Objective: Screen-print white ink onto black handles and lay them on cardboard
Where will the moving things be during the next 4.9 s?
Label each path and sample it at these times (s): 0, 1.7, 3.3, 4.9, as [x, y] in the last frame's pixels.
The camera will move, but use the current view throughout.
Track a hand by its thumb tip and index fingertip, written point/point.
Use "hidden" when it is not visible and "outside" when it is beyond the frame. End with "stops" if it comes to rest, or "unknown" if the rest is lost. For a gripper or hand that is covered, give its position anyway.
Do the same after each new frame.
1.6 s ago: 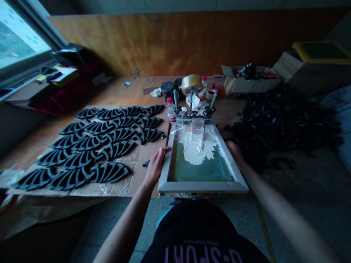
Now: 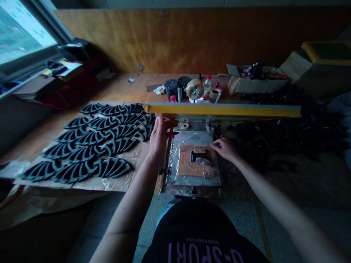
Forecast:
hinged screen-printing frame: [211, 114] [203, 156] [212, 118] [202, 155]
black plastic handle: hidden hidden [199, 156] [139, 172]
left hand: [159, 119]/[168, 119] [165, 146]/[172, 146] [163, 125]/[171, 124] [163, 147]/[171, 147]
right hand: [214, 143]/[216, 144] [222, 137]/[217, 135] [202, 155]/[207, 156] [221, 143]/[217, 140]

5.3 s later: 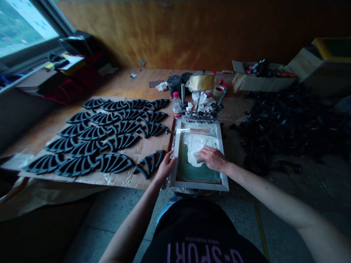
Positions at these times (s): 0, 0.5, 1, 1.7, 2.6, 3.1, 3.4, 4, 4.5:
hinged screen-printing frame: [199, 154] [199, 155] [213, 130] [212, 110] [212, 110] [212, 110] [212, 110] [212, 110] [206, 152]
clear ink squeegee: [197, 152] [197, 153] [203, 125] stops
black plastic handle: [161, 157] [161, 157] [161, 157] [161, 157] [160, 157] [156, 156] [158, 142] stops
black plastic handle: [154, 161] [154, 161] [154, 161] [154, 161] [151, 161] [145, 159] [150, 143] [152, 143] [153, 143]
black plastic handle: [148, 166] [148, 166] [148, 166] [148, 166] [138, 166] [131, 163] [141, 144] [144, 144] [148, 145]
black plastic handle: [140, 171] [140, 171] [140, 171] [140, 171] [132, 170] [124, 167] [134, 146] [138, 147] [142, 147]
black plastic handle: hidden hidden [203, 154] [140, 170] [131, 175] [122, 172] [130, 150] [134, 150] [134, 150]
black plastic handle: hidden hidden hidden hidden hidden hidden [211, 146] [197, 153] hidden
left hand: [176, 158]/[173, 152] [176, 157]/[173, 152] [161, 116]/[172, 118] [156, 166]/[159, 170] [159, 167]/[151, 163] [153, 167]/[148, 162] [153, 151]/[149, 147] [158, 131]/[158, 128] [168, 141]/[175, 142]
right hand: [204, 156]/[200, 157] [201, 159]/[196, 157] [223, 133]/[223, 133] [223, 149]/[223, 150] unknown

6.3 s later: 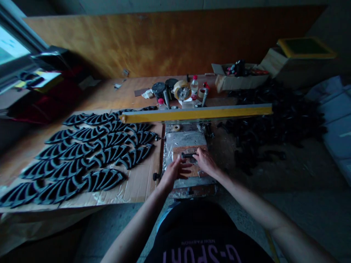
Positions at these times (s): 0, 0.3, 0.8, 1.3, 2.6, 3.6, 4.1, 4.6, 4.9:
hinged screen-printing frame: [195, 116] [195, 116] [195, 116] [191, 155] [190, 156] [194, 114] [194, 114] [192, 154] [190, 156]
clear ink squeegee: [189, 128] [189, 128] [189, 128] [189, 128] [189, 131] hidden hidden [189, 127] [188, 139]
black plastic handle: [188, 156] [150, 167] [146, 177] stops
black plastic handle: hidden hidden [205, 154] hidden hidden [134, 181] [137, 182] stops
left hand: [178, 152]/[184, 157] [156, 169]/[156, 174] [152, 146]/[154, 148] [154, 154]/[162, 153] [162, 157]/[163, 153] [142, 178]/[145, 186] [149, 158]/[147, 165] [153, 154]/[163, 152] [168, 166]/[165, 159]
right hand: [192, 159]/[193, 158] [230, 154]/[223, 149] [208, 152]/[207, 150] [209, 150]/[206, 149] [193, 132]/[191, 121] [236, 156]/[229, 156] [198, 157]/[191, 155] [215, 139]/[212, 136] [190, 143]/[189, 138]

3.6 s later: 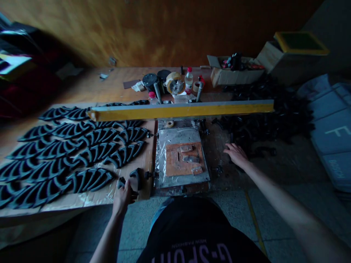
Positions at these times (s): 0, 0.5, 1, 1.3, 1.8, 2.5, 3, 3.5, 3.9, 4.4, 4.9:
hinged screen-printing frame: [182, 113] [182, 113] [184, 154] [183, 155] [183, 155] [184, 130] [185, 115] [185, 115] [188, 114] [182, 156] [183, 155]
clear ink squeegee: hidden hidden [183, 124] [181, 137] [181, 156] [177, 113] [177, 113] [177, 113] [177, 113] [177, 113] [175, 158]
black plastic handle: hidden [185, 156] hidden hidden hidden [182, 157] [168, 166] [154, 173] [137, 180] [110, 193] [110, 193]
black plastic handle: hidden hidden hidden hidden hidden hidden hidden [228, 146] [183, 155] hidden hidden
left hand: [133, 178]/[136, 186] [139, 157]/[138, 165] [142, 155]/[154, 152] [160, 165]/[157, 157] [160, 164]/[158, 159] [121, 129]/[142, 126] [170, 166]/[175, 170] unknown
right hand: [230, 153]/[222, 153] [192, 155]/[184, 153] [209, 136]/[206, 133] [183, 141]/[182, 136] [189, 160]/[185, 161] [206, 125]/[207, 126] [182, 165]/[181, 164] [231, 150]/[227, 149] [185, 157]/[179, 155] [204, 134]/[203, 127] [189, 161]/[187, 164]

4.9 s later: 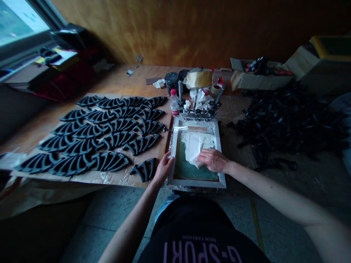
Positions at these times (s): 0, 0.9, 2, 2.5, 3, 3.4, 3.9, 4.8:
hinged screen-printing frame: [196, 152] [210, 126] [215, 118] [215, 118] [215, 118] [216, 114] [201, 152] [197, 152]
clear ink squeegee: [194, 152] [200, 103] [200, 103] [200, 103] [200, 103] [200, 103] [200, 103] [194, 156]
black plastic handle: [152, 167] hidden [152, 163] [157, 159] stops
black plastic handle: [145, 170] hidden [140, 166] [150, 160] stops
black plastic handle: [137, 173] [137, 173] [132, 170] [145, 162] [149, 161] [147, 161] [144, 162] [144, 162]
black plastic handle: hidden [200, 152] [129, 175] hidden hidden hidden [137, 167] [137, 167]
left hand: [173, 157]/[171, 153] [157, 117]/[168, 118] [135, 174]/[138, 181] unknown
right hand: [202, 159]/[200, 161] [219, 134]/[220, 137] [144, 175]/[150, 168] [210, 142]/[206, 142] [239, 147]/[244, 143] [201, 156]/[195, 151] [217, 141]/[217, 138] [201, 161]/[196, 161]

